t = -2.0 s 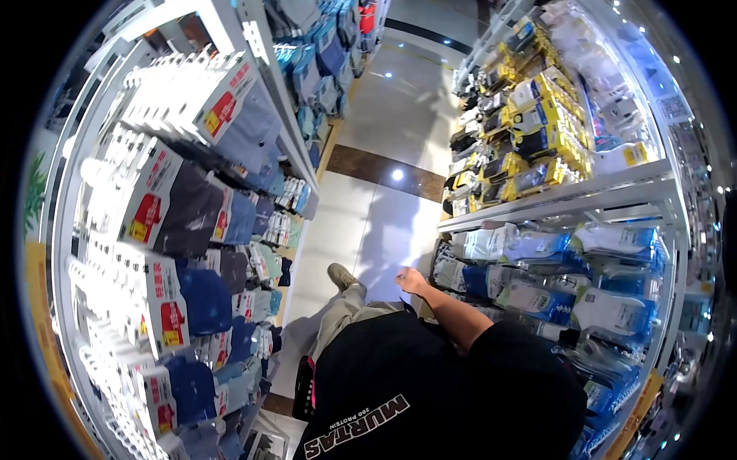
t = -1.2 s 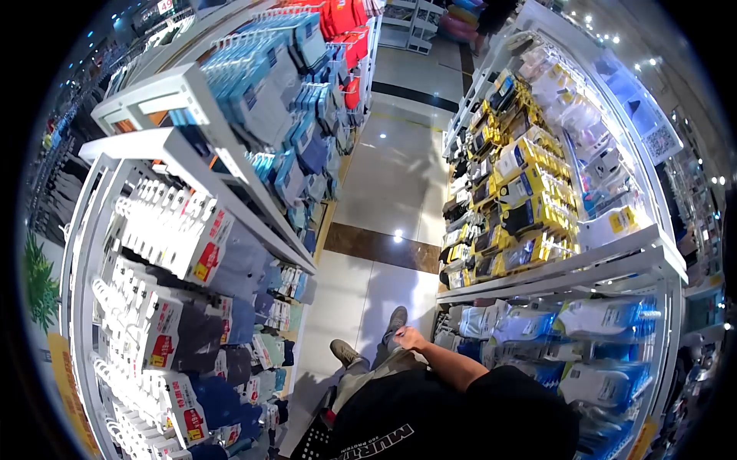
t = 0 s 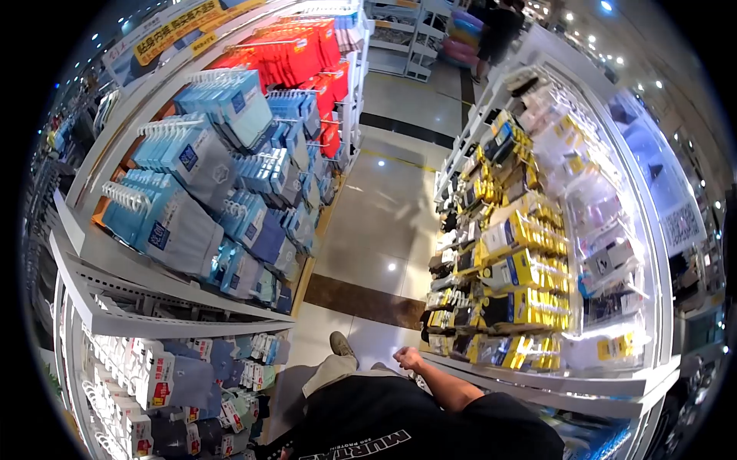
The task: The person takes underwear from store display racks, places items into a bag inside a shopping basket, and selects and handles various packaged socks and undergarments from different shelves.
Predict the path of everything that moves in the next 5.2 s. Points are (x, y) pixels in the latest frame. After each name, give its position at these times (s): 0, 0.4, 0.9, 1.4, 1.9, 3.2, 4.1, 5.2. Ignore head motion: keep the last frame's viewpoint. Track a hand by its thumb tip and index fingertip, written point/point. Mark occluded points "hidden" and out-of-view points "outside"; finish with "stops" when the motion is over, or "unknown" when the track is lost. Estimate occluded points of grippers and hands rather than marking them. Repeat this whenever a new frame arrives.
black shopping basket with pink handle: (276, 451) (285, 432) (285, 423) (300, 414) (316, 405) (311, 389) (304, 383) (304, 383)
mint green underwear pack: (248, 112) (248, 112) (248, 112) (248, 112) (248, 112) (240, 123) (275, 195) (260, 193)
left hand: (295, 399)/(297, 400) (284, 374)/(287, 376) (293, 357)/(297, 360) (319, 378)/(324, 380) (328, 375)/(328, 375) (280, 320)/(276, 323) (283, 219)/(288, 217) (282, 243)/(288, 247)
right hand: (393, 355)/(396, 359) (327, 275)/(333, 282) (335, 90)/(320, 88) (461, 69)/(456, 53) (442, 63)/(445, 57) (251, 104)/(250, 100) (291, 184)/(291, 178) (288, 185)/(285, 184)

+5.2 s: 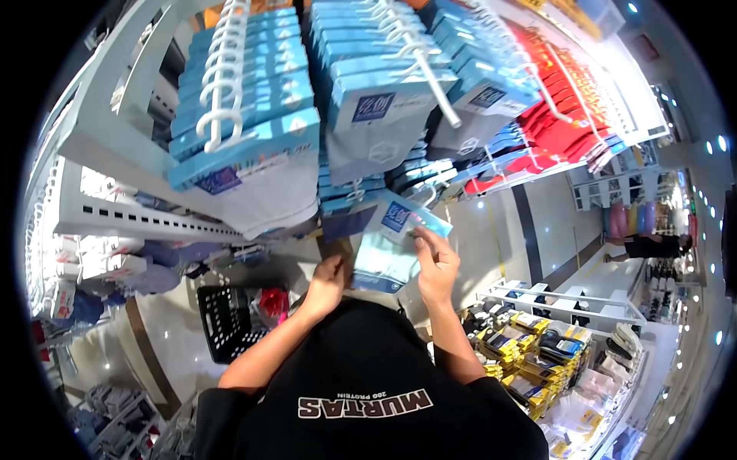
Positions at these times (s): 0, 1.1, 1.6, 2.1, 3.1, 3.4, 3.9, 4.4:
mint green underwear pack: (393, 243) (501, 139) stops
gray underwear pack with hexagon logo: (381, 127) (381, 127) (370, 136) (411, 243) (382, 240) (396, 228) (404, 160) (381, 134)
left hand: (352, 264)/(353, 266) (355, 283)/(356, 279) (348, 281)/(350, 279) (368, 292)/(369, 258) (365, 262)/(361, 257) (347, 258)/(348, 256) (342, 285)/(345, 285) (300, 294)/(303, 293)
right hand: (422, 239)/(420, 229) (419, 166)/(441, 134) (396, 137)/(405, 111) (441, 221)/(461, 174) (405, 246)/(393, 248) (427, 228)/(428, 205) (446, 156)/(502, 102) (405, 164)/(442, 126)

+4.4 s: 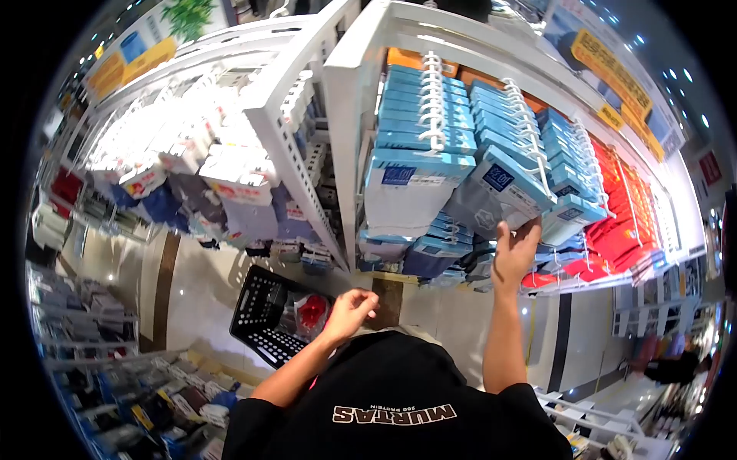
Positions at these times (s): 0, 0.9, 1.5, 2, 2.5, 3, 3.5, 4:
black shopping basket with pink handle: (280, 316) (285, 333) (294, 351) (294, 351) (294, 351) (294, 351) (283, 351) (297, 346)
gray underwear pack with hexagon logo: (499, 195) (505, 212) stops
light gray underwear pack: (410, 192) (403, 197) (422, 309) (423, 323) (421, 319) (428, 268) (398, 181) (401, 182)
left hand: (375, 298)/(375, 300) (331, 354)/(318, 346) (413, 346)/(416, 335) (436, 352)/(433, 344) (409, 350)/(413, 345) (348, 338)/(345, 333) (326, 345)/(315, 340) (328, 343)/(317, 336)
right hand: (504, 223)/(534, 206) (442, 199)/(441, 189) (455, 289)/(455, 264) (440, 335)/(433, 331) (456, 315)/(441, 311) (471, 309)/(463, 263) (434, 210)/(425, 193) (457, 260)/(477, 244)

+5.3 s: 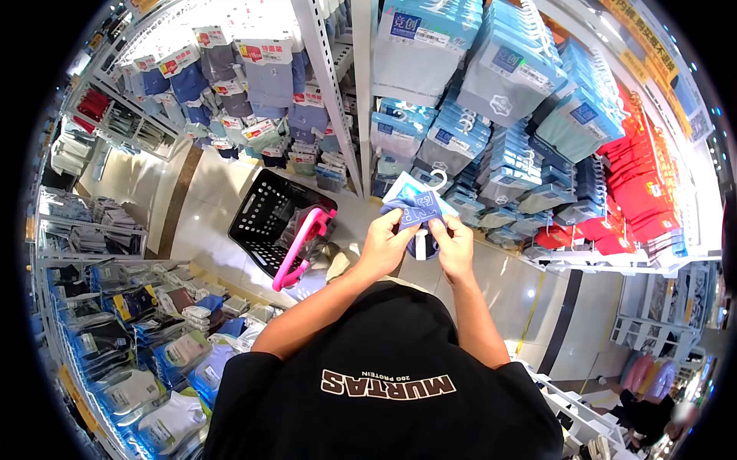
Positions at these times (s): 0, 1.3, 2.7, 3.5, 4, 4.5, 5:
black shopping basket with pink handle: (280, 225) (281, 219) (285, 220) (285, 220) (285, 220) (292, 223) (308, 225)
indigo blue underwear pack: (417, 210) (448, 160) stops
pale blue underwear pack: (397, 137) (397, 137) (424, 209) (411, 216) (407, 208) (402, 132) (400, 136)
left hand: (418, 222)/(421, 219) (317, 226)/(305, 216) (406, 235)/(409, 225) (397, 225)/(393, 233) (387, 230)/(388, 231) (313, 223)/(308, 216) (318, 227)/(306, 217)
right hand: (430, 222)/(425, 223) (463, 175)/(470, 176) (458, 194)/(459, 177) (429, 222)/(424, 221) (435, 209)/(428, 204) (413, 143)/(408, 138) (434, 188)/(434, 181)

